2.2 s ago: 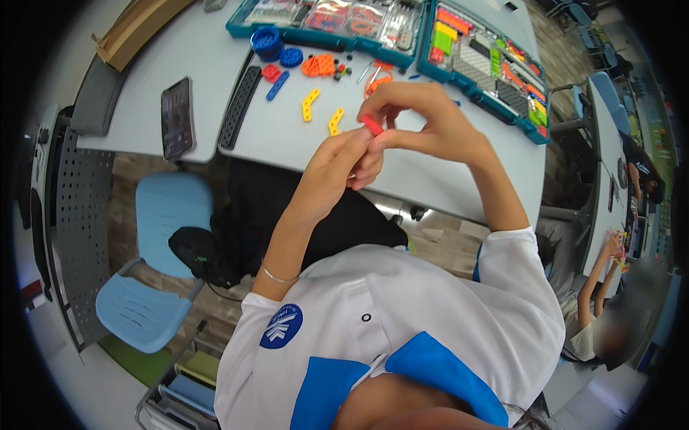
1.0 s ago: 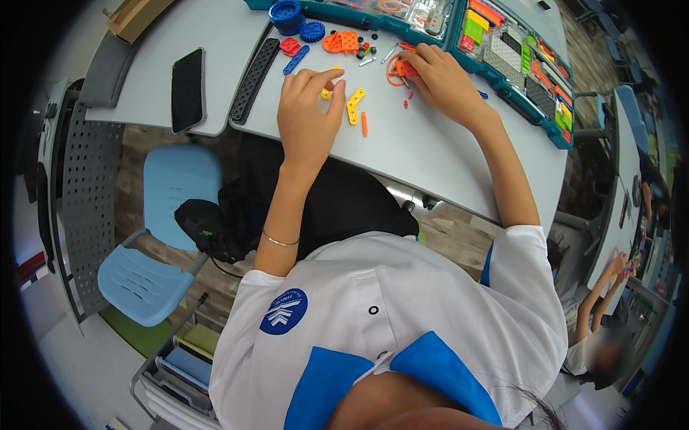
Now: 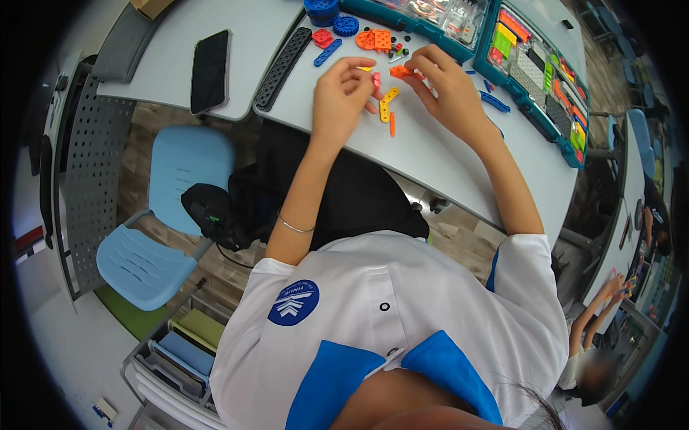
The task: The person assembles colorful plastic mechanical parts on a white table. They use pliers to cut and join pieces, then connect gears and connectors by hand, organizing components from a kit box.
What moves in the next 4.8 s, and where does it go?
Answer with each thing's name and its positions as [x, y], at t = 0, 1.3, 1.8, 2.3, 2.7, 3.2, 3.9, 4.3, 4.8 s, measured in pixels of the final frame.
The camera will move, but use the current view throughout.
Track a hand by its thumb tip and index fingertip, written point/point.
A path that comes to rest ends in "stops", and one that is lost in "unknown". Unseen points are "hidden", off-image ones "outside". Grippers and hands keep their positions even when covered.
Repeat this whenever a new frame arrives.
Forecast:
red perforated block: [377, 81] [314, 28] [322, 31] [317, 36] [318, 39] [328, 43] [329, 41] stops
red perforated block: [322, 38] [322, 38] [322, 38] [320, 40] [321, 45] [332, 47] stops
orange perforated block: [401, 72] [375, 32] [389, 39] [388, 40] [377, 35] [380, 34] [376, 35] [375, 35] [377, 43]
short blue beam: [327, 52] [327, 52] [327, 52] [327, 52] [327, 52] [343, 58] [358, 57] stops
left hand: [368, 73]/[377, 68] [336, 40]/[309, 24] [340, 38]/[325, 26] [330, 42]/[319, 27] [326, 46]/[323, 28] [338, 53]/[333, 29] [335, 51]/[335, 24] [329, 49]/[326, 21] [351, 51]/[349, 27]
right hand: [407, 80]/[410, 69] [380, 53]/[376, 41] [384, 48]/[383, 29] [382, 48]/[383, 32] [391, 46]/[389, 38] [382, 40]/[371, 27] [376, 51]/outside [371, 50]/[369, 16] [376, 56]/[375, 31]

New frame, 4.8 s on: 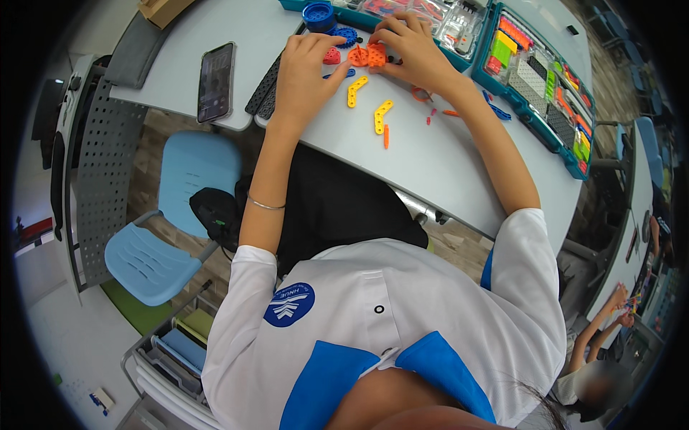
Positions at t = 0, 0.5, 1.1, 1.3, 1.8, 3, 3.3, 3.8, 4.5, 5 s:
orange perforated block: [376, 55] [372, 60] [354, 64] [360, 60] [370, 55] [350, 59] stops
orange round plate: [358, 56] [343, 57] [349, 58] [351, 58] [357, 60] [339, 61] [334, 61] [329, 58] stops
yellow angled beam: [354, 89] [354, 89] [349, 96] [349, 97] [349, 97] [349, 97] [349, 97] [353, 97] [382, 108] [385, 80]
yellow angled beam: [380, 115] [380, 115] [380, 115] [380, 115] [380, 115] [380, 115] [380, 115] [380, 115] [394, 107] [398, 95]
left hand: [348, 64]/[346, 40] [342, 61]/[349, 45] [353, 75]/[352, 50] [358, 73]/[355, 46] [368, 65]/[369, 42] [351, 68]/[361, 41] [350, 65]/[358, 39] [351, 109]/[355, 91] [390, 122]/[389, 100] [387, 103]/[387, 86]
right hand: [375, 68]/[373, 43] [369, 81]/[366, 47] [396, 58]/[391, 42] [395, 60]/[389, 48] [401, 65]/[393, 53] [382, 62]/[379, 49] [370, 52]/[365, 42] [416, 42]/[407, 32] [435, 48]/[424, 32] [409, 75]/[407, 52]

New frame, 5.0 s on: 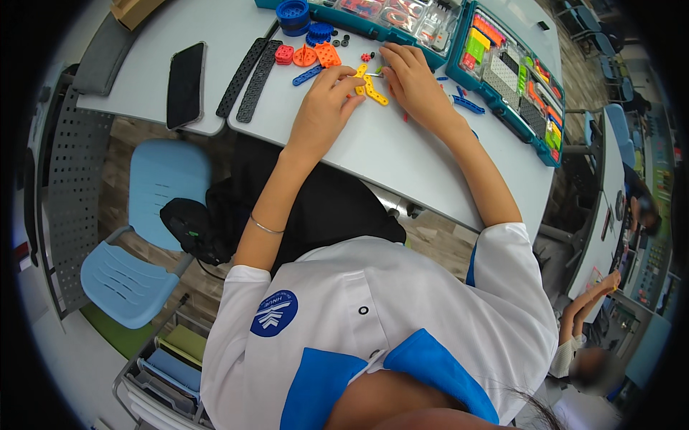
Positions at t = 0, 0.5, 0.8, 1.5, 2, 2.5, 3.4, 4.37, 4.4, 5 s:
yellow angled beam: [361, 77] [360, 77] [359, 74] [358, 78] [351, 80] [314, 104] [291, 101] [282, 101] stops
yellow angled beam: [374, 92] [374, 94] [376, 94] [371, 90] [362, 89] [329, 99] [325, 109] [298, 97] stops
blue-handled pliers: [463, 104] [463, 104] [463, 104] [463, 104] [463, 104] [463, 104] [463, 122] [509, 162] stops
orange rubber band: [410, 85] [410, 85] [410, 85] [410, 85] [410, 85] [410, 85] [410, 85] [422, 87] [422, 85] [397, 70]
left hand: [363, 101]/[362, 83] [356, 97]/[361, 82] [360, 100]/[364, 86] [389, 122]/[400, 116] [349, 93]/[349, 81] [324, 103]/[317, 91] [308, 105]/[301, 92] [395, 149]/[408, 105] [399, 146]/[412, 97] [380, 138]/[359, 73]
right hand: [383, 72]/[382, 50] [380, 72]/[373, 50] [427, 68]/[416, 52] [412, 100]/[420, 78] [379, 122]/[378, 99] [334, 160]/[328, 124] [449, 130]/[465, 110] [418, 115]/[441, 84] [412, 114]/[436, 82] [357, 73]/[386, 43]

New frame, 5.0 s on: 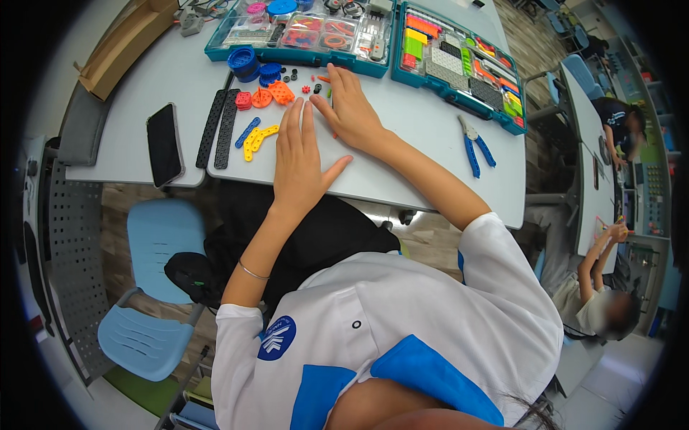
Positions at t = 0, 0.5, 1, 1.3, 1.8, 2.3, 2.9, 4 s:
orange rubber band: [337, 90] [322, 85] [315, 83] [314, 84] hidden hidden hidden [297, 82]
left hand: [346, 155]/[310, 101] [348, 154]/[352, 126] [323, 127]/[333, 106] [330, 129]/[341, 112] [353, 97]/[354, 74] [336, 87]/[334, 82] [330, 74]/[328, 71] [180, 121]/[146, 135]
right hand: [312, 102]/[332, 66] [340, 80]/[340, 67] [336, 83]/[330, 78] [349, 85]/[337, 75] [380, 63]/[374, 60] [374, 69]/[368, 66] [375, 66]/[369, 62] [298, 101]/[309, 79]

